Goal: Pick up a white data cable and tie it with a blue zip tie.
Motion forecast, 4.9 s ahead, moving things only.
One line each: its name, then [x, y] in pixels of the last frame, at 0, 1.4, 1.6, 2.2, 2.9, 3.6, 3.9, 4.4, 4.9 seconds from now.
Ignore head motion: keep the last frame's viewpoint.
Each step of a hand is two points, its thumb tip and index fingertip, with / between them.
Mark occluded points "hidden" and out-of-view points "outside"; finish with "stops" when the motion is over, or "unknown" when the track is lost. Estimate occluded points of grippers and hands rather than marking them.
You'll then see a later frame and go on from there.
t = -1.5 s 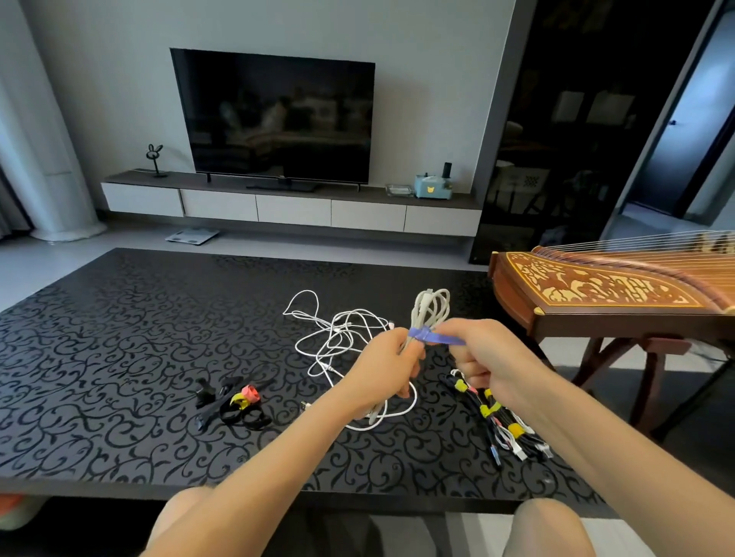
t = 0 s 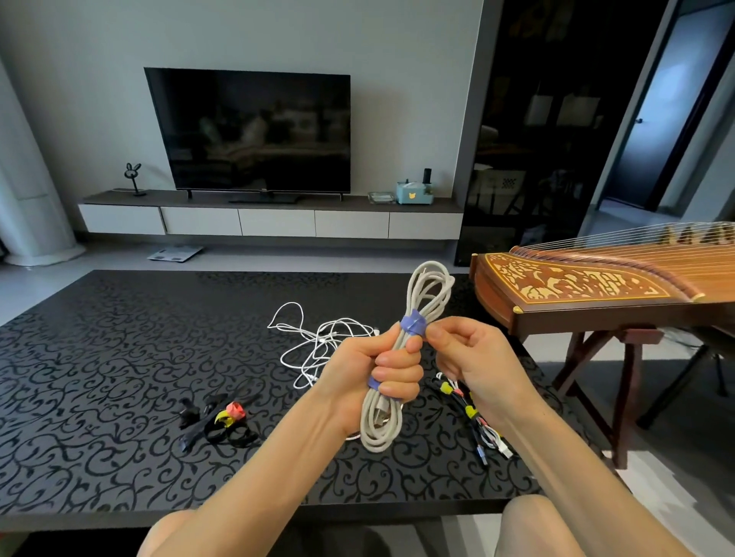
coiled white cable with blue ties: [402, 350] [404, 429] [411, 420] [443, 425] [454, 405] [470, 419] [486, 424] [463, 405] [455, 400]
blue velcro tie: [415, 325] [446, 363] [447, 384] [466, 396] [468, 396] [466, 419] [471, 422] [467, 412] [463, 419]
left hand: [423, 329]/[422, 348] [447, 395]/[439, 421] [446, 383]/[445, 407] [452, 398]/[454, 416] [419, 379]/[413, 406] [421, 415]/[397, 408] [419, 416]/[403, 414] [410, 429]/[413, 359] [357, 410]/[354, 394]
right hand: [426, 329]/[416, 337] [429, 373]/[429, 351] [445, 370]/[447, 366] [448, 405]/[449, 390] [448, 400]/[475, 419] [451, 410]/[471, 428] [455, 414]/[475, 431] [456, 411]/[472, 432] [457, 417]/[474, 427]

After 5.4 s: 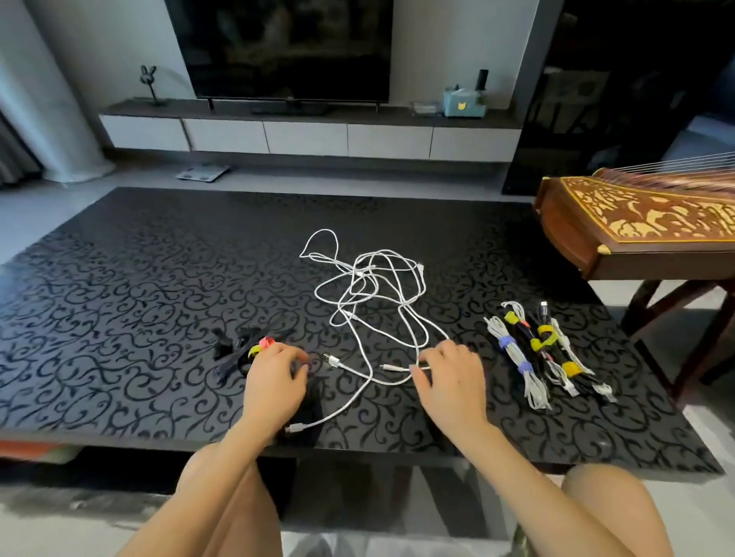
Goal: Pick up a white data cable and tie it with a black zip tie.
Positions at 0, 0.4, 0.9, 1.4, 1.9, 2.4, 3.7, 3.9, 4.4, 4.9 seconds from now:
white USB data cable: [362, 350] [336, 341] [360, 209] outside [416, 130] [333, 178] [384, 236] [349, 210] [313, 251] [392, 373]
left hand: [305, 362]/[307, 358] [344, 391]/[343, 386] [300, 229]/[313, 239] [280, 96]/[305, 111] [328, 111]/[381, 137] [249, 87]/[292, 125] [387, 188]/[398, 216] [354, 152]/[362, 177] [363, 196]/[339, 221] [421, 351]/[417, 338]
right hand: [415, 369]/[425, 364] [354, 385]/[357, 393] [383, 222]/[377, 246] outside [393, 86]/[392, 104] [372, 262]/[376, 259] [404, 159]/[398, 159] [400, 225]/[351, 258] [404, 337]/[398, 348] [399, 297]/[397, 262]

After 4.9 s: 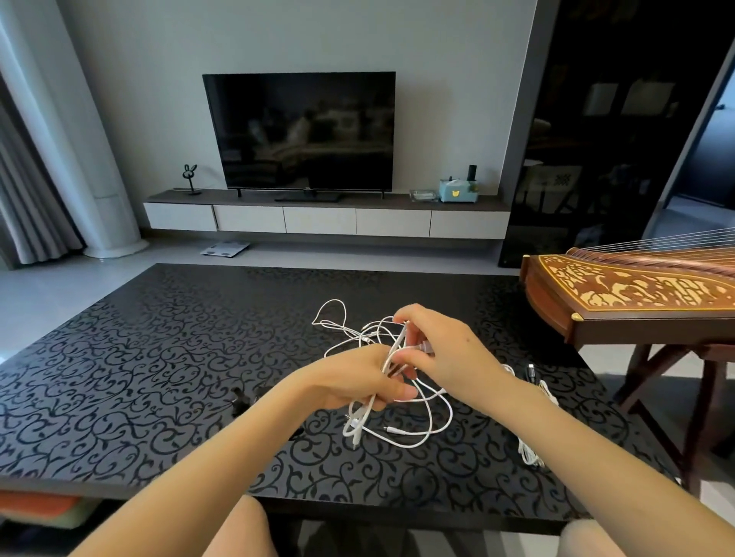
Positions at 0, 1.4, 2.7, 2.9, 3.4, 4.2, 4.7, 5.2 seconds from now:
white USB data cable: [379, 379] [366, 434] [239, 403] [230, 403] [235, 395] [227, 388] [265, 395] [318, 427]
black velcro tie: hidden hidden hidden hidden [285, 382] [301, 374] [330, 396] [391, 384]
left hand: [412, 395]/[409, 385] [373, 440]/[360, 448] [248, 407]/[239, 417] [251, 401]/[230, 410] [257, 387]/[238, 393] [253, 384]/[234, 385] [303, 378]/[283, 391] [328, 380]/[349, 410]
right hand: [393, 351]/[391, 324] [376, 433]/[381, 436] [279, 388]/[291, 379] [276, 386]/[294, 382] [285, 378]/[290, 381] [303, 371]/[294, 371] [319, 388]/[314, 396] [385, 367]/[369, 363]

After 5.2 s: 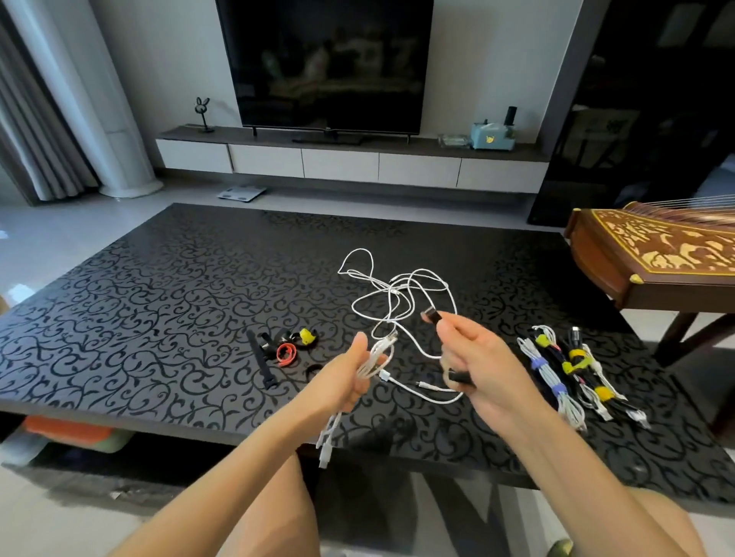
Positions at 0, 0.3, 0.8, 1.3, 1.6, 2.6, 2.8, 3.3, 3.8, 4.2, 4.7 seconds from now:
white USB data cable: [358, 381] [393, 378] [416, 363] [462, 414] [468, 425] [472, 423] [492, 449] [531, 420] [531, 384] [530, 367] [476, 392]
black velcro tie: [443, 342] [407, 347] [441, 374] [454, 391] [473, 388] [468, 391] [495, 396] [527, 370] [534, 336] [534, 329] [485, 369]
left hand: [369, 333]/[390, 365] [400, 346]/[401, 369] [416, 327]/[404, 354] [460, 380]/[445, 400] [471, 394]/[452, 414] [479, 390]/[454, 413] [489, 407]/[458, 435] [527, 408]/[507, 414] [549, 376]/[532, 341] [548, 346]/[557, 363] [496, 361]/[498, 361]
right hand: [436, 324]/[419, 319] [410, 358]/[400, 335] [445, 389]/[480, 332] [463, 387]/[455, 379] [484, 362]/[478, 350] [471, 378]/[464, 363] [497, 354]/[511, 334] [519, 305]/[534, 298] [535, 295]/[525, 278] [522, 297]/[521, 277] [472, 381]/[476, 376]

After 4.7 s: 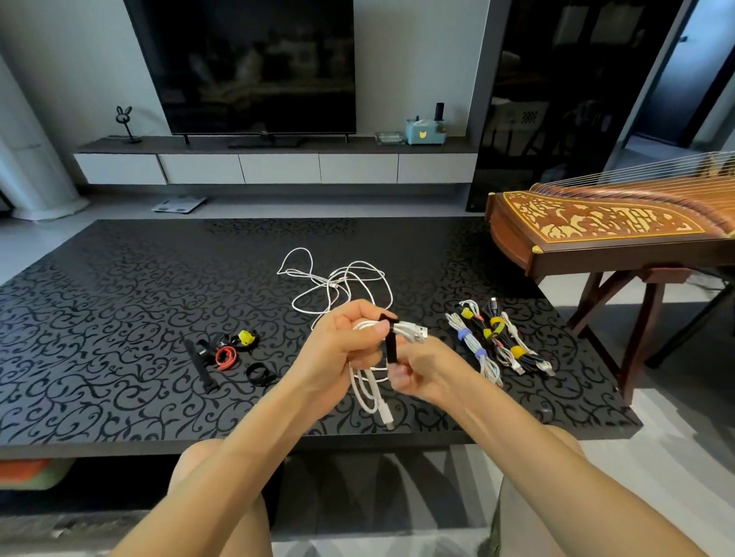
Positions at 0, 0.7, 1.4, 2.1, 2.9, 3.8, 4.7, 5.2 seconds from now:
white USB data cable: [373, 356] [380, 353] [371, 348] [382, 345] [395, 329] [380, 346] [366, 339] [326, 333]
black velcro tie: [390, 338] [401, 352] [390, 313] [398, 312] [406, 323] [402, 305] [394, 328] hidden
left hand: [387, 327]/[391, 327] [398, 324]/[392, 341] [388, 303]/[368, 324] [387, 305]/[395, 321] [399, 333]/[379, 346] [396, 301]/[402, 326] [364, 349]/[386, 323] [303, 327]/[337, 353]
right hand: [389, 353]/[389, 347] [378, 364]/[390, 360] [448, 306]/[428, 277] [406, 322]/[398, 332] [403, 317]/[403, 326] [407, 311]/[393, 321] [395, 329]/[412, 289] [325, 354]/[322, 338]

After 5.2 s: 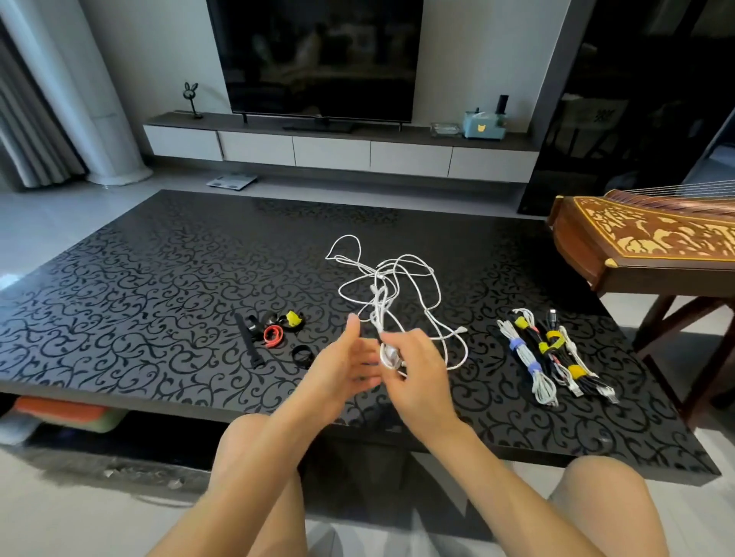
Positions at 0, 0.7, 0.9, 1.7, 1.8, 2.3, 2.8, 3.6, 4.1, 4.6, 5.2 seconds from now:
white USB data cable: [384, 327] [255, 339] [294, 339] [401, 326] [406, 329] [422, 331] [384, 319] [412, 361] [412, 331] [427, 373] [436, 372]
black velcro tie: [302, 356] [303, 356] [314, 360] [416, 349] [425, 343] [437, 353] [428, 350] [422, 320] [411, 313] [462, 340] [467, 346]
left hand: [359, 317]/[390, 349] [280, 339]/[263, 354] [320, 353]/[313, 338] [420, 325]/[412, 355] [425, 325]/[420, 349] [446, 363]/[424, 354] [405, 321]/[384, 325] [425, 333]/[432, 356] [413, 311]/[428, 315] [445, 333]/[465, 328] [449, 331]/[459, 326]
right hand: [381, 348]/[380, 332] [296, 358]/[306, 375] [303, 342]/[313, 360] [415, 347]/[406, 355] [423, 346]/[419, 362] [442, 350]/[431, 367] [455, 370]/[469, 376] [434, 339]/[431, 353] [461, 354]/[455, 355] [468, 326]/[451, 329] [468, 332]/[457, 313]

